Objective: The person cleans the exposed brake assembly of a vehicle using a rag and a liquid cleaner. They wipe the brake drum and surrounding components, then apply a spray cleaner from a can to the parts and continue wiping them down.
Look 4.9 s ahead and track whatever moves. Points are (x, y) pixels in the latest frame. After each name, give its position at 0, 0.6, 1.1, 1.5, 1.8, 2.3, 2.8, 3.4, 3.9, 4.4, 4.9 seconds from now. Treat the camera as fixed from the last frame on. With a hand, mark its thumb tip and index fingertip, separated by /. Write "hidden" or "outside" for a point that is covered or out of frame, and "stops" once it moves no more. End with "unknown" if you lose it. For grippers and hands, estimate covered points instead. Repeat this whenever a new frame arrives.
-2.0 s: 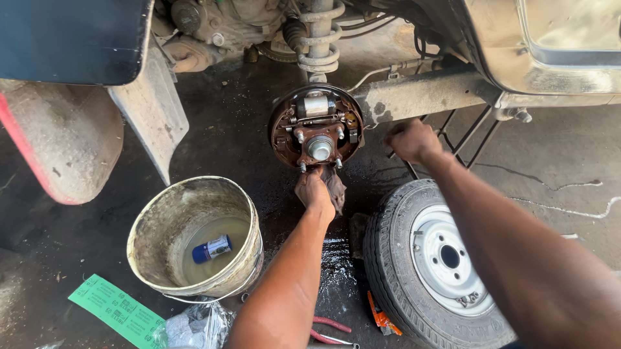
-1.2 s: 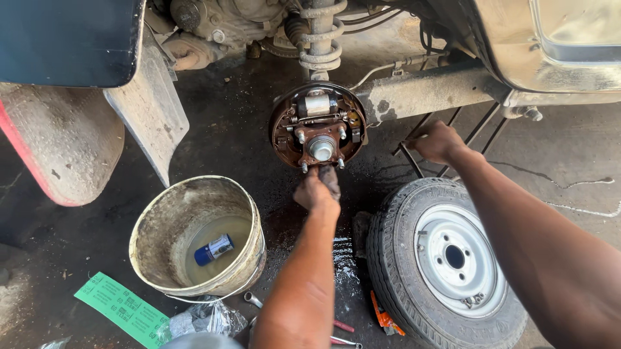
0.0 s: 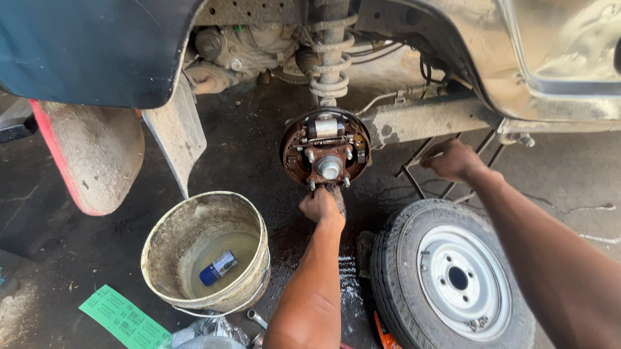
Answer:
dirty grey-brown rag: (338, 199) (361, 195) (329, 214) (301, 214) (314, 210) (280, 179) (286, 201) (285, 191) hidden hidden hidden
green-handled screwdriver: (429, 157) (431, 156) (436, 154) (391, 205) (364, 236) (362, 238) (346, 230) hidden hidden (314, 130) (323, 129)
left hand: (324, 190)/(317, 193) (337, 184)/(330, 180) (316, 190)/(326, 194) (300, 184)/(302, 188) (304, 187)/(304, 189) (273, 148)/(272, 144) (282, 153)/(283, 148) (285, 148)/(285, 142) (297, 148)/(302, 135) (298, 144)/(293, 127) (303, 149)/(304, 140)
right hand: (422, 163)/(420, 160) (422, 163)/(423, 160) (426, 161)/(427, 157) (396, 199)/(399, 198) (367, 239)/(367, 237) (368, 240)/(365, 238) (348, 234)/(351, 242) (298, 142)/(304, 141) (314, 141)/(318, 144) (313, 133)/(312, 129) (322, 135)/(317, 130)

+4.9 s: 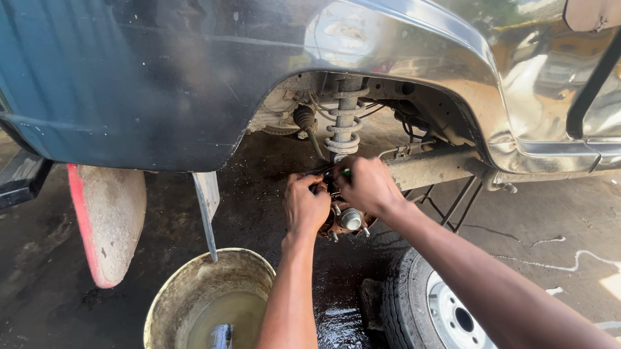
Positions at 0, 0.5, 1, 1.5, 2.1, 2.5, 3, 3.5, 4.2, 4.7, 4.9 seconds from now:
dirty grey-brown rag: hidden (315, 187) (308, 187) (290, 244) (307, 187) (286, 262) (299, 227) (308, 226) (299, 228) (295, 227) (299, 221)
green-handled screwdriver: (344, 173) (350, 174) hidden hidden hidden hidden hidden hidden (333, 156) (328, 168) (333, 167)
left hand: (321, 191)/(319, 182) (318, 188)/(319, 181) (311, 189)/(308, 176) (287, 207)/(293, 197) (308, 188)/(310, 179) (279, 222)/(284, 219) (301, 183)/(307, 173) (305, 188)/(310, 177) (307, 184)/(307, 175) (289, 193)/(289, 183) (301, 184)/(300, 176)
right hand: (345, 178)/(336, 173) (347, 178)/(342, 171) (330, 178)/(331, 176) (304, 195)/(306, 195) (326, 179)/(333, 177) (295, 213)/(303, 205) (316, 180)/(332, 170) (320, 175)/(335, 174) (335, 162)/(341, 159) (332, 164)/(332, 168) (332, 166)/(332, 169)

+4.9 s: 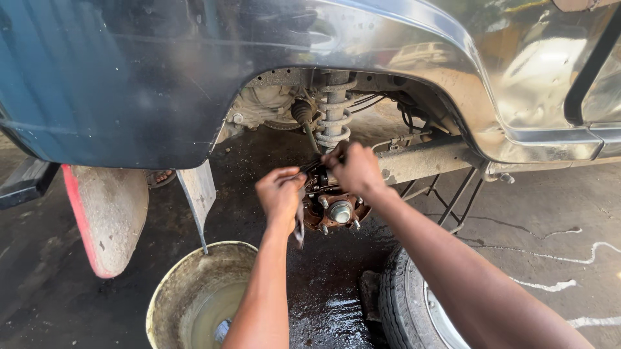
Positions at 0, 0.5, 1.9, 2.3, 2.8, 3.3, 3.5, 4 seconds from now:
dirty grey-brown rag: (300, 215) (306, 210) (300, 212) (312, 215) (307, 209) (308, 201) (305, 199) (308, 212)
green-handled screwdriver: (332, 161) (371, 151) (394, 145) (406, 144) (401, 144) (358, 161) (342, 163) (336, 164)
left hand: (301, 178)/(300, 170) (305, 177)/(301, 170) (309, 168)/(298, 176) (324, 163)/(315, 171) (328, 157)/(318, 165) (314, 164)/(305, 169) (312, 168)/(307, 165) (313, 174)/(311, 166)
right hand: (331, 160)/(332, 163) (359, 151)/(366, 157) (379, 144)/(388, 151) (388, 143)/(398, 150) (387, 142)/(390, 147) (345, 165)/(347, 168) (332, 166)/(335, 167) (339, 166)/(336, 165)

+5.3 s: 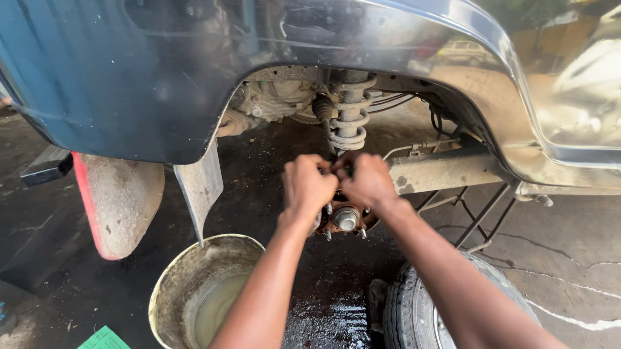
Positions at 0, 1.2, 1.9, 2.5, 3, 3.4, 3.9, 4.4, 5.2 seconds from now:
dirty grey-brown rag: (316, 219) (293, 189) (318, 201) (320, 219) (312, 215) (316, 202) (321, 184) (344, 187) (351, 174)
green-handled screwdriver: (343, 171) (391, 160) (366, 162) (339, 164) (337, 163) (339, 165) (365, 170) (408, 145) (368, 163)
left hand: (326, 176)/(326, 167) (281, 164)/(281, 152) (318, 174)/(315, 168) (329, 172)/(334, 162) (324, 167)/(328, 160) (315, 172)/(316, 166) (322, 165)/(325, 159) (345, 161)/(348, 156) (354, 170)/(350, 161)
right hand: (342, 171)/(349, 177) (389, 165)/(384, 165) (358, 170)/(358, 167) (342, 170)/(353, 162) (345, 169)/(353, 163) (346, 166)/(349, 152) (372, 174)/(369, 168) (397, 154)/(399, 153) (378, 166)/(388, 158)

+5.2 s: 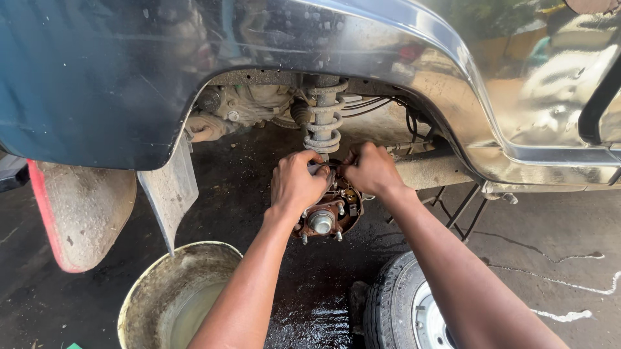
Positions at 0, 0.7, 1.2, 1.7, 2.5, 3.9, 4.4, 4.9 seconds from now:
dirty grey-brown rag: (322, 174) (324, 187) (322, 191) (320, 195) (312, 193) (295, 186) (301, 190) (298, 217)
green-handled screwdriver: (340, 164) (339, 169) (349, 168) (360, 166) (345, 159) (344, 168) (347, 168) (351, 169)
left hand: (325, 171)/(321, 162) (311, 173)/(318, 164) (341, 170)/(344, 155) (328, 174)/(331, 162) (315, 165)/(318, 160) (304, 142)/(301, 142) (305, 155)/(310, 151) (321, 158)/(311, 149)
right hand: (350, 166)/(359, 158) (357, 169)/(351, 169) (356, 166)/(368, 154) (362, 174)/(359, 172) (349, 163)/(352, 162) (356, 175)/(349, 175) (363, 172)/(352, 171) (349, 168)/(352, 170)

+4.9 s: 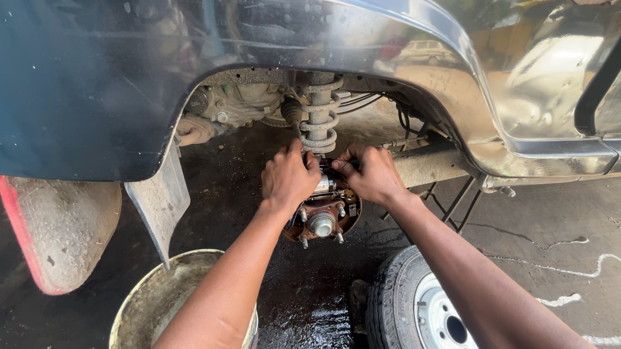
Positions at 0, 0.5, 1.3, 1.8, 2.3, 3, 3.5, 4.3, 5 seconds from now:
dirty grey-brown rag: (289, 219) (287, 220) (293, 220) (296, 203) (299, 184) (323, 205) (296, 196) (299, 198) (294, 195)
green-handled screwdriver: (342, 167) (343, 167) (344, 171) (348, 164) (342, 151) (355, 148) (299, 170) (310, 170) (308, 179)
left hand: (310, 157)/(299, 148) (309, 157)/(297, 148) (312, 159)/(300, 146) (312, 160)/(300, 145) (315, 146)/(303, 136) (327, 151)/(333, 152) (299, 197)/(288, 166) (280, 187)/(280, 186) (276, 186)/(280, 183)
right hand: (339, 166)/(342, 167) (353, 168)/(346, 171) (355, 177)/(353, 180) (351, 169)/(341, 166) (339, 148)/(344, 156) (330, 154)/(348, 149) (325, 187)/(310, 175) (304, 196)/(317, 163) (322, 198)/(309, 177)

